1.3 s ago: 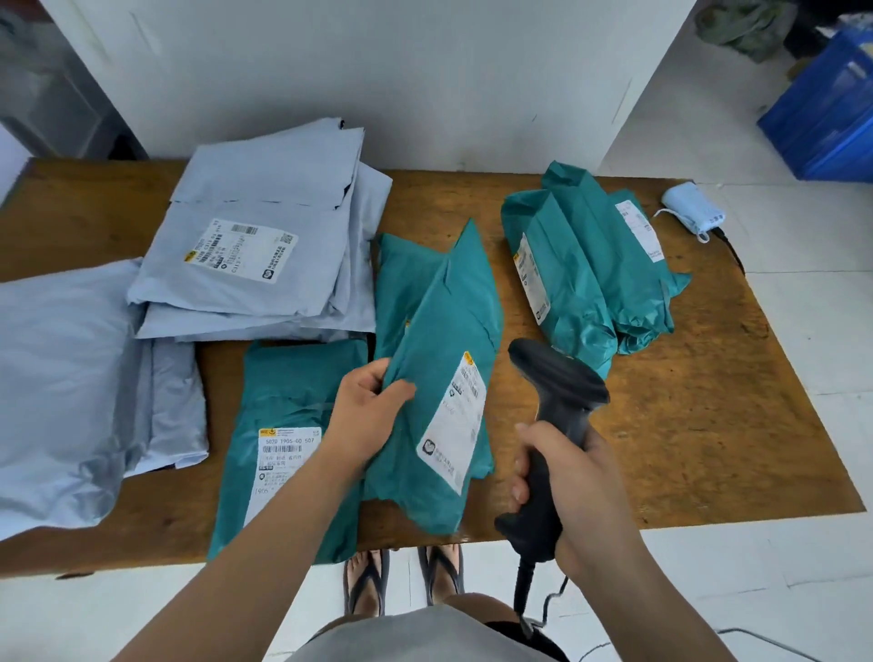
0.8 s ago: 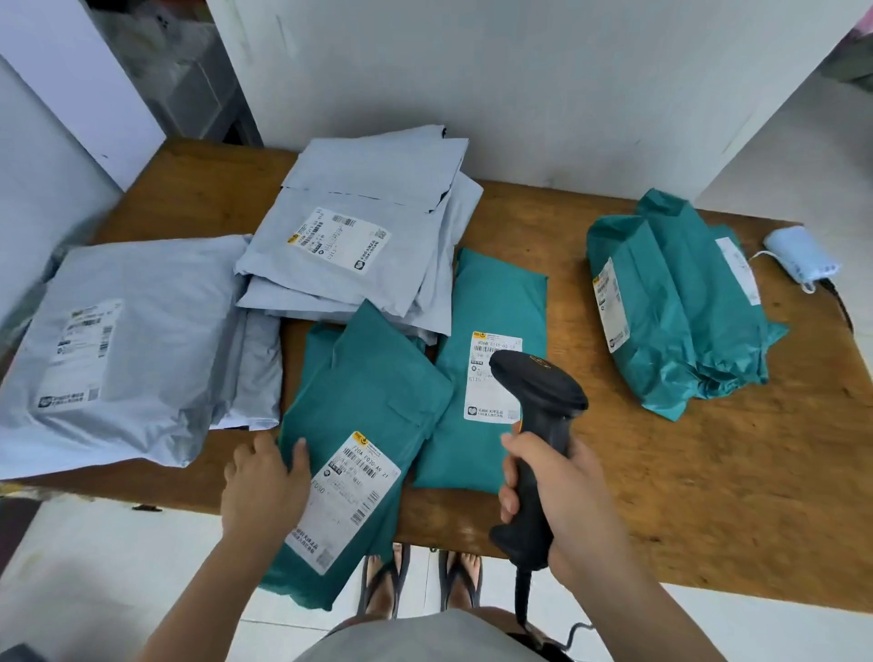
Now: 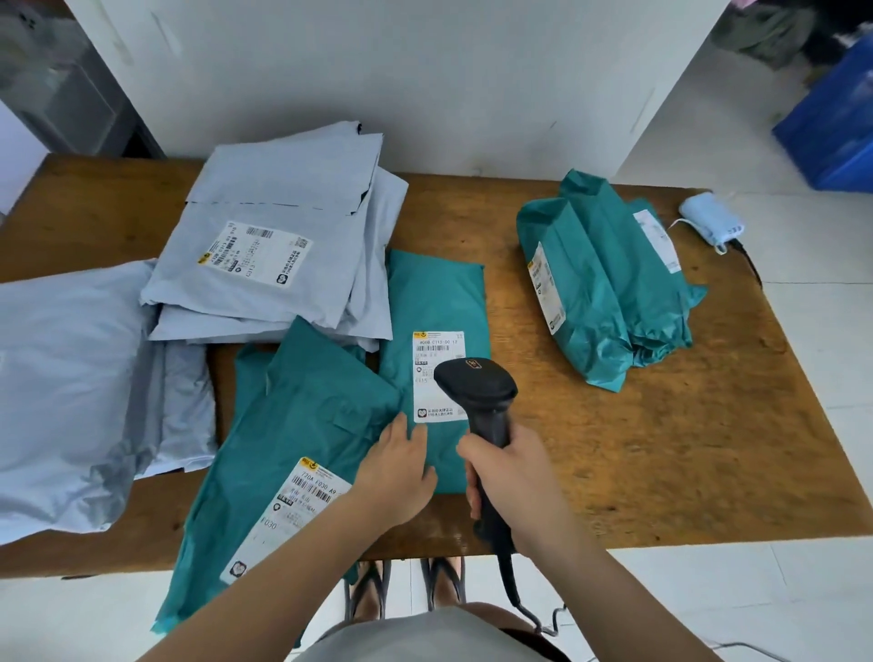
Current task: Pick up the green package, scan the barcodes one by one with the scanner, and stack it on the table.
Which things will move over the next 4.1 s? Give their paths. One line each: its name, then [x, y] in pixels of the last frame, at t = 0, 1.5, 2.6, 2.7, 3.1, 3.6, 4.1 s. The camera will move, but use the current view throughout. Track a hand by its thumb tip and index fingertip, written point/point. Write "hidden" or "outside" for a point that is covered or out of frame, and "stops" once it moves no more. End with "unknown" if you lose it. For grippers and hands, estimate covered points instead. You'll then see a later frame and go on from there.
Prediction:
black barcode scanner: [486, 434] [487, 441] [520, 387] [550, 343] [589, 214] [500, 263] [594, 295]
flat green package: [286, 464] hidden [401, 302] [428, 259] [472, 148] [414, 181] [412, 217]
flat green package: [434, 355] [264, 476] [432, 428] [461, 381] [514, 247] [453, 264] [460, 256]
flat green package: [252, 375] [252, 375] [359, 346] [391, 308] [440, 194] [382, 190] [384, 196]
left hand: [433, 457]/[422, 415] [173, 542]/[194, 525] [434, 428]/[418, 382] [462, 382]/[445, 341] [513, 253]/[501, 236] [438, 259]/[412, 206] [539, 304]/[547, 304]
right hand: [462, 449]/[467, 457] [452, 452]/[464, 466] [462, 407]/[479, 385] [491, 364]/[510, 342] [533, 240]/[557, 220] [479, 271]/[490, 266] [580, 318]/[590, 320]

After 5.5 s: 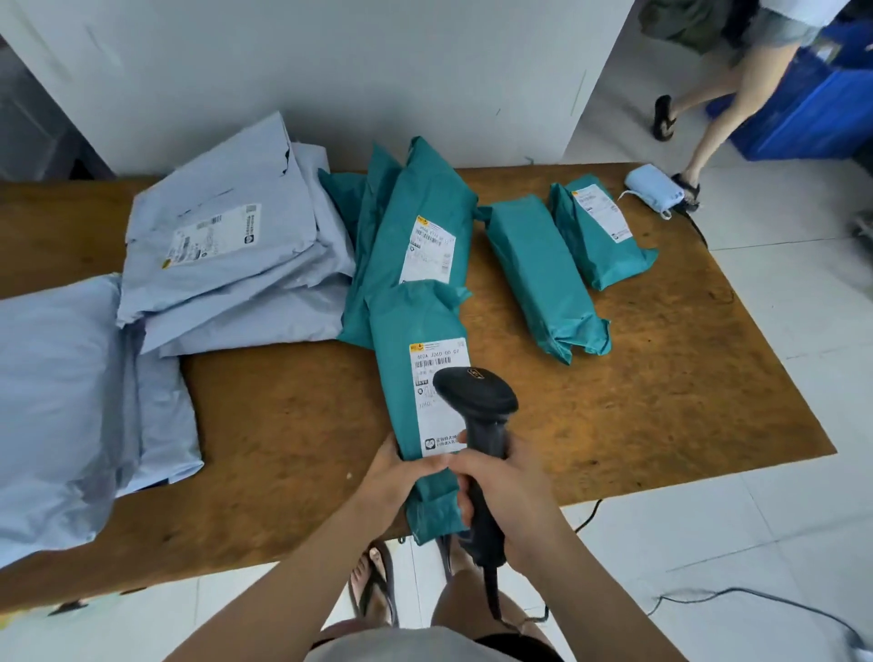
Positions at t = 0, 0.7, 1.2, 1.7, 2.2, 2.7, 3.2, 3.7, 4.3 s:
black barcode scanner: [483, 444] [487, 446] [490, 441] [493, 442] [498, 450] [506, 453] [623, 371] [703, 306] [776, 318]
long green package: [423, 396] [428, 394] [428, 394] [428, 392] [427, 393] [430, 394] [505, 285] [584, 238] [616, 221]
long green package: [546, 277] [546, 277] [546, 277] [546, 277] [546, 277] [546, 277] [546, 277] [546, 277] [578, 258]
left hand: [451, 468]/[439, 437] [454, 466]/[429, 428] [447, 465]/[429, 429] [447, 466]/[431, 430] [454, 466]/[435, 433] [449, 467]/[434, 435] [486, 324]/[476, 309] [547, 281]/[531, 248] [617, 271]/[581, 260]
right hand: [448, 459]/[456, 460] [459, 465]/[463, 457] [460, 462]/[463, 453] [462, 463]/[465, 457] [465, 479]/[465, 468] [466, 483]/[475, 480] [576, 386]/[592, 382] [664, 322]/[674, 319] [737, 328]/[741, 320]

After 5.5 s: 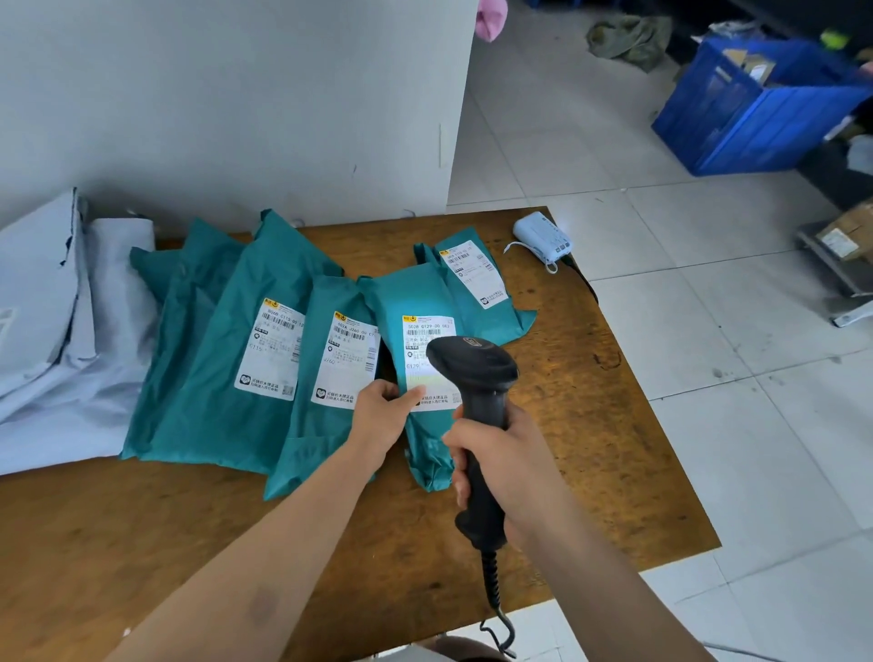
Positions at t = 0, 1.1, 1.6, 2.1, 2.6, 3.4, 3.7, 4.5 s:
black barcode scanner: [482, 420] [509, 419] [492, 426] [568, 397] [593, 399] [560, 460] [563, 465] [572, 431]
long green package: [423, 362] [386, 359] [351, 355] stops
small green package: [477, 287] [477, 287] [477, 287] [469, 288] [469, 300] [478, 435] [477, 432] [490, 432]
left hand: [421, 386]/[405, 399] [356, 362]/[344, 373] [315, 351]/[314, 350] [488, 314]/[480, 304] [487, 334]/[479, 332] [459, 437]/[454, 442] [451, 437]/[453, 438] [475, 424]/[469, 434]
right hand: [444, 438]/[449, 428] [464, 435]/[475, 434] [446, 447]/[454, 439] [526, 400]/[535, 398] [561, 390]/[565, 385] [532, 471]/[536, 464] [536, 484]/[542, 476] [541, 444]/[557, 429]

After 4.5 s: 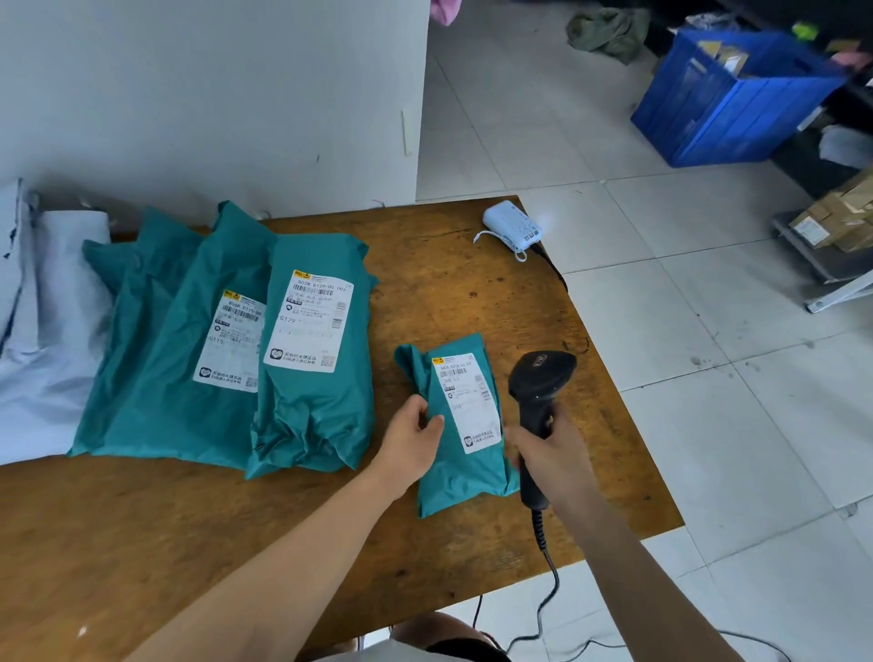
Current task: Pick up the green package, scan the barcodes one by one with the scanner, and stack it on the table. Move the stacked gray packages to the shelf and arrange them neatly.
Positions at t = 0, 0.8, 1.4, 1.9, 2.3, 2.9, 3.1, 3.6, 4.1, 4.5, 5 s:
long green package: [314, 348] [314, 348] [319, 441] [329, 448] [361, 445] [366, 477] [367, 507] [329, 367] stops
small green package: [460, 420] [310, 321] [315, 328] [311, 336] [342, 335] [366, 352] [364, 381] [288, 400] stops
left hand: [439, 412]/[433, 422] [265, 290]/[258, 296] [297, 289]/[308, 298] [265, 317]/[301, 319] [303, 322]/[336, 324] [328, 339]/[354, 349] [317, 374]/[353, 384] [163, 389]/[205, 383] outside outside outside
right hand: [502, 429]/[518, 413] [454, 349]/[489, 329] [313, 308]/[313, 318] [336, 309]/[317, 328] [361, 310]/[338, 333] [388, 338]/[358, 358] [379, 369]/[358, 392] [284, 303]/[309, 277] outside outside outside

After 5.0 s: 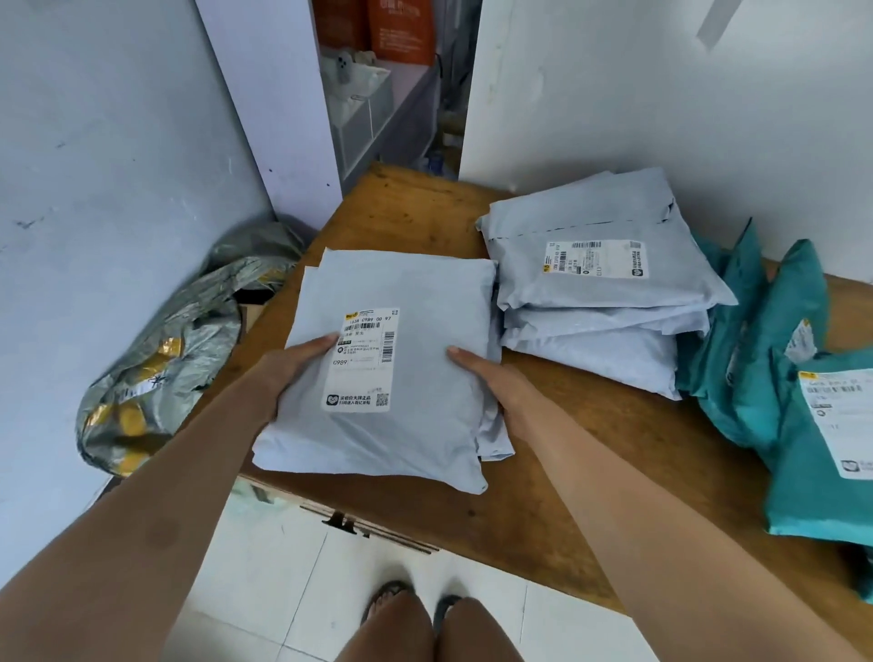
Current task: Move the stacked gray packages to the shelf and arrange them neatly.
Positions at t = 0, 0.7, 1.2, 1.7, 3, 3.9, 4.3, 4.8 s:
stack of large gray packages: [386, 366] [351, 293] outside hidden outside outside outside outside
left hand: [347, 336]/[339, 356] [240, 259]/[286, 236] outside unknown
right hand: [444, 346]/[463, 365] [419, 277]/[427, 277] unknown

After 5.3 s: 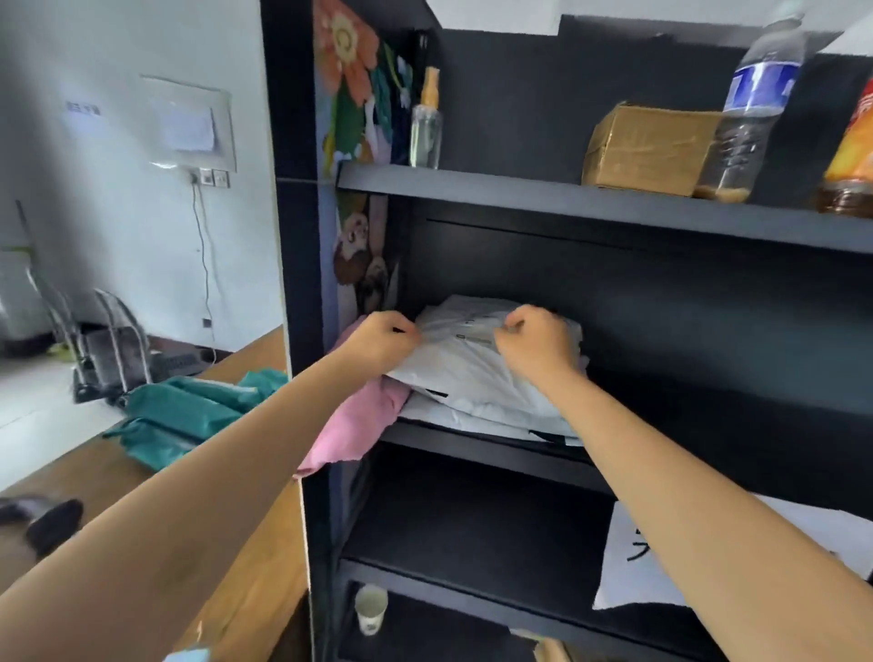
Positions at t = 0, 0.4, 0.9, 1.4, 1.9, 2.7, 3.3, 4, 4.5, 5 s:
stack of large gray packages: [484, 371] [466, 396] hidden hidden hidden hidden hidden hidden hidden hidden
stack of flat gray packages: [326, 355] [326, 355] [326, 355] [326, 355] [326, 355] [326, 355] [326, 355] [329, 346] [340, 354] [347, 290]
left hand: [415, 338]/[419, 346] [74, 436]/[79, 436] outside outside outside [114, 239]/[123, 243] [228, 271]/[235, 276] [344, 326]/[353, 342] [352, 342]/[348, 348] [336, 264]/[347, 277]
right hand: [500, 326]/[501, 330] [239, 471]/[255, 464] outside outside outside [119, 249]/[130, 258] [195, 304]/[191, 305] [329, 338]/[326, 370] [335, 340]/[336, 376] [319, 282]/[328, 301]

